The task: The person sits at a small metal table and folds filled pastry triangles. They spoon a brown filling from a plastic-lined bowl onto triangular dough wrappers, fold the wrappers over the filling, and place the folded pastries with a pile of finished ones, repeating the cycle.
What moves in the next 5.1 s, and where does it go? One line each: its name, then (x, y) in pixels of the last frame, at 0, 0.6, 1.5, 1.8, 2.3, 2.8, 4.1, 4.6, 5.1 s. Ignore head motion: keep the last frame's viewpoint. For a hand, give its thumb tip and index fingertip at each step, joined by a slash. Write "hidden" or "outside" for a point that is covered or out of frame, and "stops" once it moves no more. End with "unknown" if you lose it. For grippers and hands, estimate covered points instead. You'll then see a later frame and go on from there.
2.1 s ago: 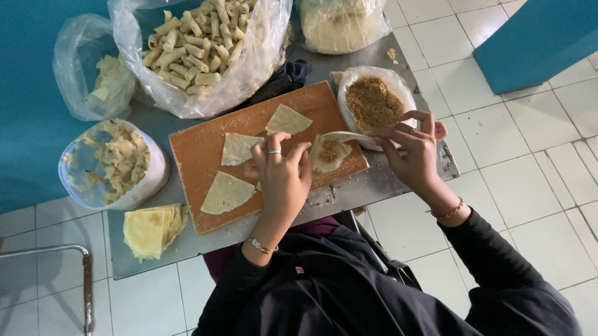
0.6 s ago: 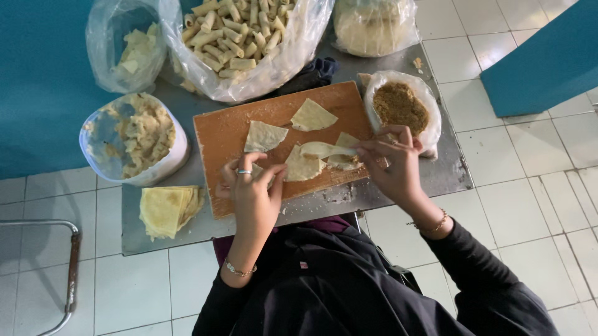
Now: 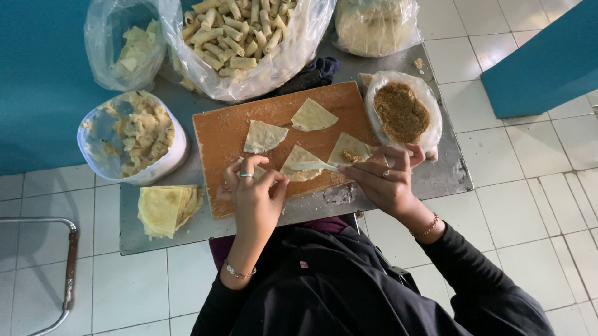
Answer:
small plastic spoon: (313, 165) (351, 145) (414, 121) (405, 121) (322, 150) (318, 152) (273, 161) (271, 166) (264, 172)
left hand: (287, 182)/(281, 186) (289, 181)/(285, 183) (291, 180)/(288, 181) (289, 180)/(287, 175) (286, 183)/(291, 171) (289, 185)/(296, 167) (242, 196)/(249, 175) (244, 196)/(252, 181) (245, 202)/(258, 181)
right hand: (350, 175)/(343, 168) (386, 154)/(385, 153) (448, 128)/(443, 124) (438, 128)/(434, 120) (351, 147)/(351, 139) (345, 149)/(343, 143) (297, 159)/(293, 152) (296, 164)/(292, 158) (305, 173)/(290, 171)

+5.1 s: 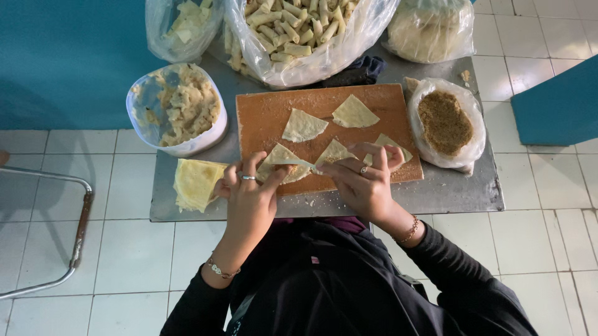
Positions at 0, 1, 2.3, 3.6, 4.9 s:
small plastic spoon: (295, 162) (471, 124) (377, 102) (347, 105) (325, 110)
left hand: (270, 190)/(287, 171) (297, 163)/(291, 165) (324, 125)/(346, 114) (299, 128)/(323, 109) (277, 149)/(299, 127)
right hand: (335, 169)/(321, 166) (499, 137)/(492, 135) (410, 93)/(411, 87) (372, 94)/(370, 91) (341, 102)/(340, 98)

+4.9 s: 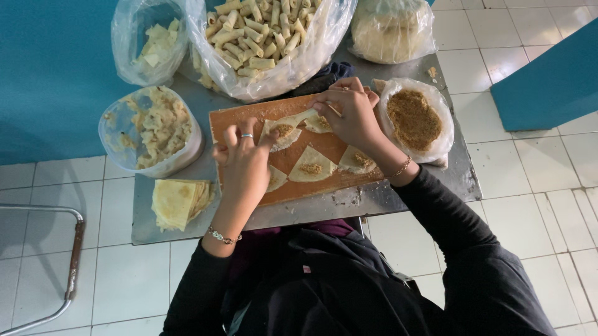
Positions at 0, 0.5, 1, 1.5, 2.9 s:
small plastic spoon: (299, 118) (310, 111) (453, 106) hidden (440, 113)
left hand: (258, 160)/(277, 136) (266, 144)/(269, 137) (290, 168)/(279, 169) (301, 174)/(289, 171) (310, 171)/(319, 144)
right hand: (315, 109)/(314, 105) (339, 101)/(338, 94) (482, 115)/(473, 114) (409, 135)/(416, 127) (323, 166)/(327, 162)

